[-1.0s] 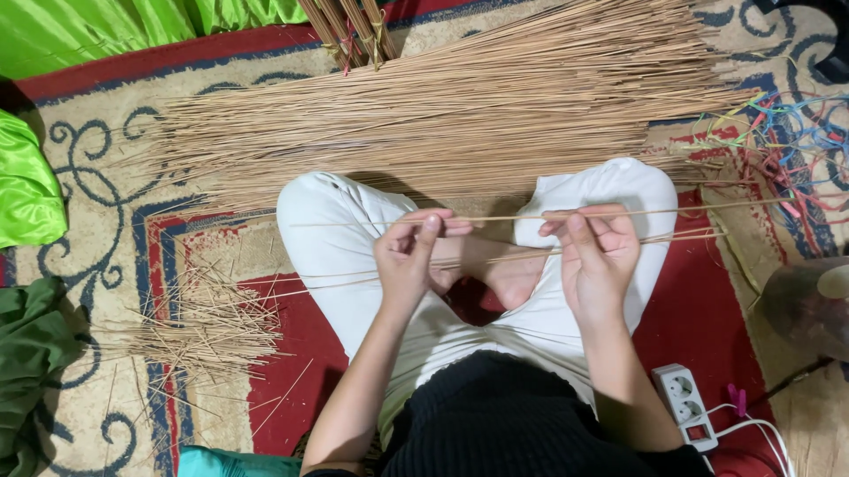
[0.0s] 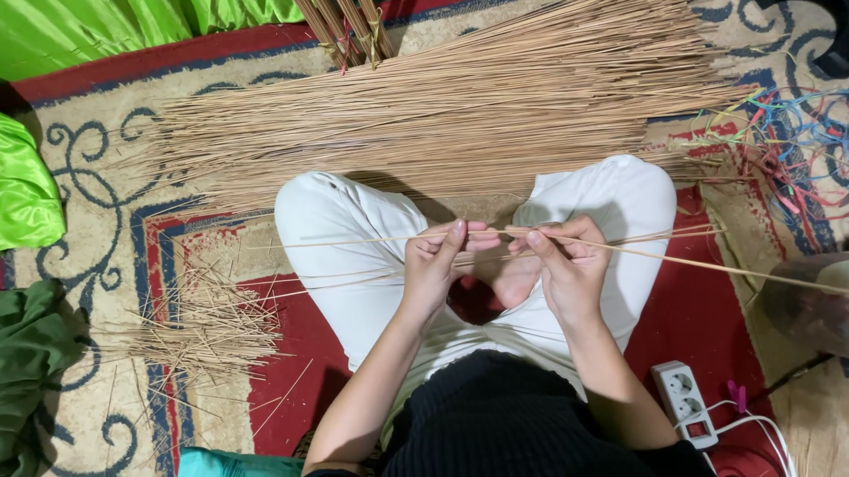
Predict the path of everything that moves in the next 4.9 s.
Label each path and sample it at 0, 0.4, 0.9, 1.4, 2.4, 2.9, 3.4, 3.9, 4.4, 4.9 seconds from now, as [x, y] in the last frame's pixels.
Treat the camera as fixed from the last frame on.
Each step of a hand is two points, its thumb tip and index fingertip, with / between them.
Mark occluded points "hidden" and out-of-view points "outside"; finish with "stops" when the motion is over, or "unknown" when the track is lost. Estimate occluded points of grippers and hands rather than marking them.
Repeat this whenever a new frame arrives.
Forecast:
long thin palm-rib stick: [570, 240] [549, 231] [512, 223] [504, 226] [486, 222] [495, 232] [452, 230] [351, 236] [339, 235] [341, 243]
left hand: [463, 222]/[480, 224] [465, 221]/[481, 223] [425, 205]/[444, 213] [457, 217]/[475, 219] [448, 213]/[460, 213] [472, 227]/[485, 224] [462, 224]/[471, 221] [455, 219]/[465, 213] [448, 215]/[460, 211] [470, 227]/[480, 223]
right hand: [530, 234]/[542, 236] [534, 229]/[546, 229] [583, 225]/[597, 224] [549, 224]/[560, 224] [587, 214]/[597, 214] [541, 227]/[557, 226] [561, 222]/[569, 220] [582, 213]/[568, 214] [571, 212]/[557, 213] [580, 217]/[571, 218]

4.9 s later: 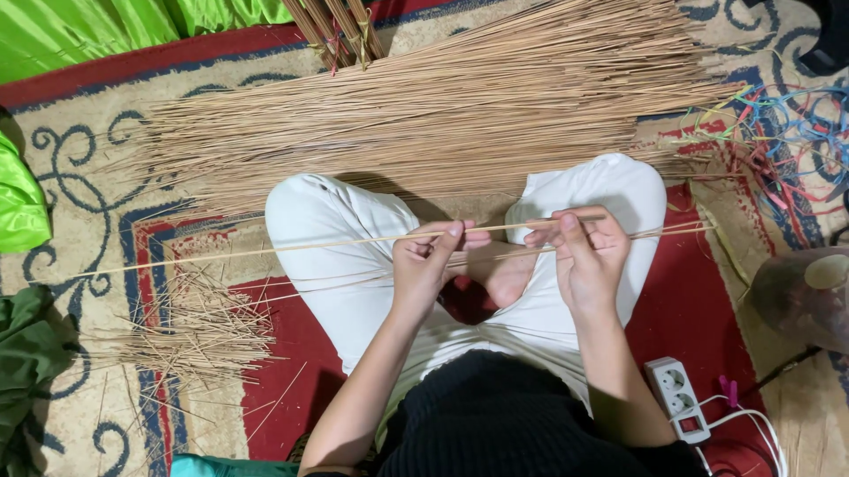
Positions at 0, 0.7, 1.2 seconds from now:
long thin palm-rib stick: [332, 244] [338, 209] [407, 206]
left hand: [461, 226]/[472, 222] [397, 202]/[404, 197] [364, 206]/[288, 216]
right hand: [571, 215]/[562, 215] [648, 191]/[645, 191] [623, 202]/[698, 212]

